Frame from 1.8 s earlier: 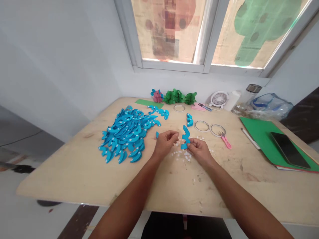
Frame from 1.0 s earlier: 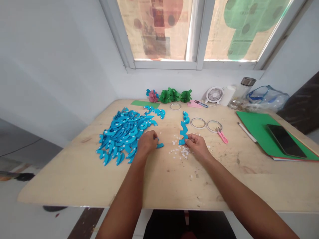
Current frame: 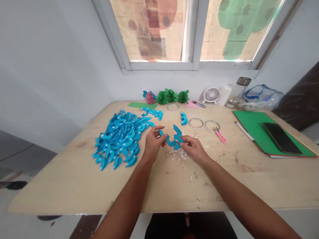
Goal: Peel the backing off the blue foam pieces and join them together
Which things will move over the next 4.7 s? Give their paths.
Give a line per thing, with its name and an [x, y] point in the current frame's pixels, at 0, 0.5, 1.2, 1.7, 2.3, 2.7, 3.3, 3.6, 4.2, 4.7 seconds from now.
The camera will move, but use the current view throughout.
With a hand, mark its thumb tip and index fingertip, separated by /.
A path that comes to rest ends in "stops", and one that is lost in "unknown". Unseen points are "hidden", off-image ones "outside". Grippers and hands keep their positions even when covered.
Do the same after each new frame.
wavy blue foam piece: [166, 138] [172, 137] [172, 137] [171, 140] [172, 136] [177, 138] hidden hidden hidden hidden
left hand: [168, 135]/[164, 129] [167, 132]/[172, 130] [174, 140]/[175, 135] [174, 140]/[173, 137] [170, 137]/[169, 135] [175, 141]/[175, 138] stops

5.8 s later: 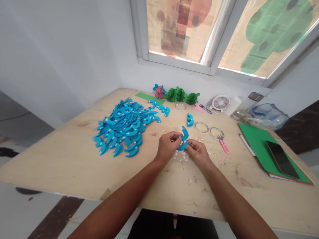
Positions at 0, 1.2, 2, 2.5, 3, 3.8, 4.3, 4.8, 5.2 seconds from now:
stack of joined wavy blue foam pieces: [184, 139] [186, 138] [188, 139] [187, 139] [187, 139] [189, 143] stops
left hand: [180, 140]/[184, 137] [180, 139]/[184, 136] [186, 141]/[187, 135] [186, 141]/[187, 136] [186, 141]/[186, 137] [188, 145]/[190, 142] [188, 146]/[189, 140] [189, 147]/[189, 143] [189, 146]/[190, 143]
right hand: [185, 146]/[183, 147] [187, 144]/[185, 146] [188, 146]/[187, 146] [188, 147]/[187, 146] [188, 146]/[186, 146] [189, 143]/[188, 145] stops

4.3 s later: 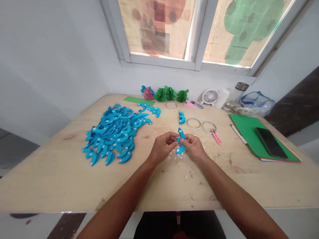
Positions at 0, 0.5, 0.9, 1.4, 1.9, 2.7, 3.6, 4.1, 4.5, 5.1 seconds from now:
stack of joined wavy blue foam pieces: [181, 141] [181, 142] [181, 142] [181, 142] [180, 143] [181, 145] [179, 140] [178, 138] [176, 136] [181, 132]
left hand: [179, 143]/[179, 138] [180, 144]/[180, 140] [180, 143]/[181, 140] [180, 140]/[178, 143] [179, 143]/[178, 145] [180, 146]/[180, 147] [177, 139]/[176, 142] [176, 137]/[175, 140] [175, 136]/[174, 136] [181, 144]/[181, 138]

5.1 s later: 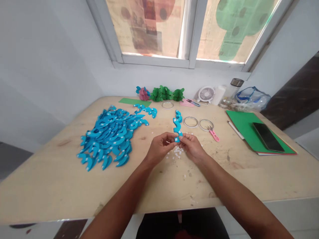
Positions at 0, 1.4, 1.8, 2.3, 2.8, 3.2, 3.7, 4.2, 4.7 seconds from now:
stack of joined wavy blue foam pieces: [177, 131] [177, 131] [176, 132] [175, 131] [171, 137] [177, 144] [175, 148] stops
left hand: [178, 143]/[178, 138] [174, 139]/[173, 142] [174, 139]/[172, 143] [174, 138]/[173, 141] [170, 137]/[170, 139] [176, 143]/[177, 145] [173, 138]/[172, 141] [174, 139]/[175, 140] [175, 141]/[175, 142]
right hand: [179, 137]/[179, 141] [177, 138]/[177, 141] [177, 138]/[177, 141] [177, 138]/[177, 142] [175, 142]/[173, 145] [177, 139]/[177, 141] [175, 142]/[174, 144] stops

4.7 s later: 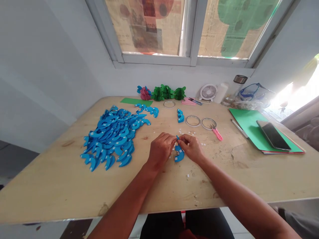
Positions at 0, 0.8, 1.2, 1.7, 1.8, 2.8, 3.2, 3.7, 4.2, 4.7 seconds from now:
left hand: [177, 140]/[178, 142] [176, 140]/[177, 142] [176, 140]/[177, 142] [176, 140]/[177, 143] [176, 140]/[177, 143] [175, 140]/[176, 141] [176, 140]/[176, 141] [174, 140]/[176, 141] [170, 138]/[171, 137] [179, 143]/[178, 142]

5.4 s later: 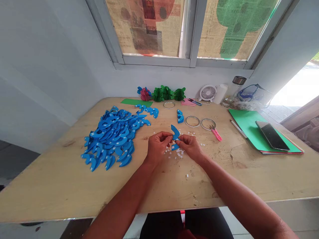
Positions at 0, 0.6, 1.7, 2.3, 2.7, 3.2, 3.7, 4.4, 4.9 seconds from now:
stack of joined wavy blue foam pieces: [175, 137] [176, 136] [176, 137] [176, 137] [177, 138] [176, 137] [178, 134] [180, 131] [182, 131]
left hand: [173, 136]/[173, 137] [177, 140]/[175, 135] [176, 140]/[178, 140] [175, 140]/[177, 141] [175, 141]/[177, 141] [173, 139]/[175, 139] [171, 141]/[172, 141] [179, 143]/[180, 140] [180, 143]/[180, 138]
right hand: [176, 142]/[175, 144] [178, 141]/[177, 143] [177, 142]/[176, 146] [178, 144]/[175, 146] [178, 144]/[176, 145] [177, 142]/[175, 144] [179, 138]/[178, 141] stops

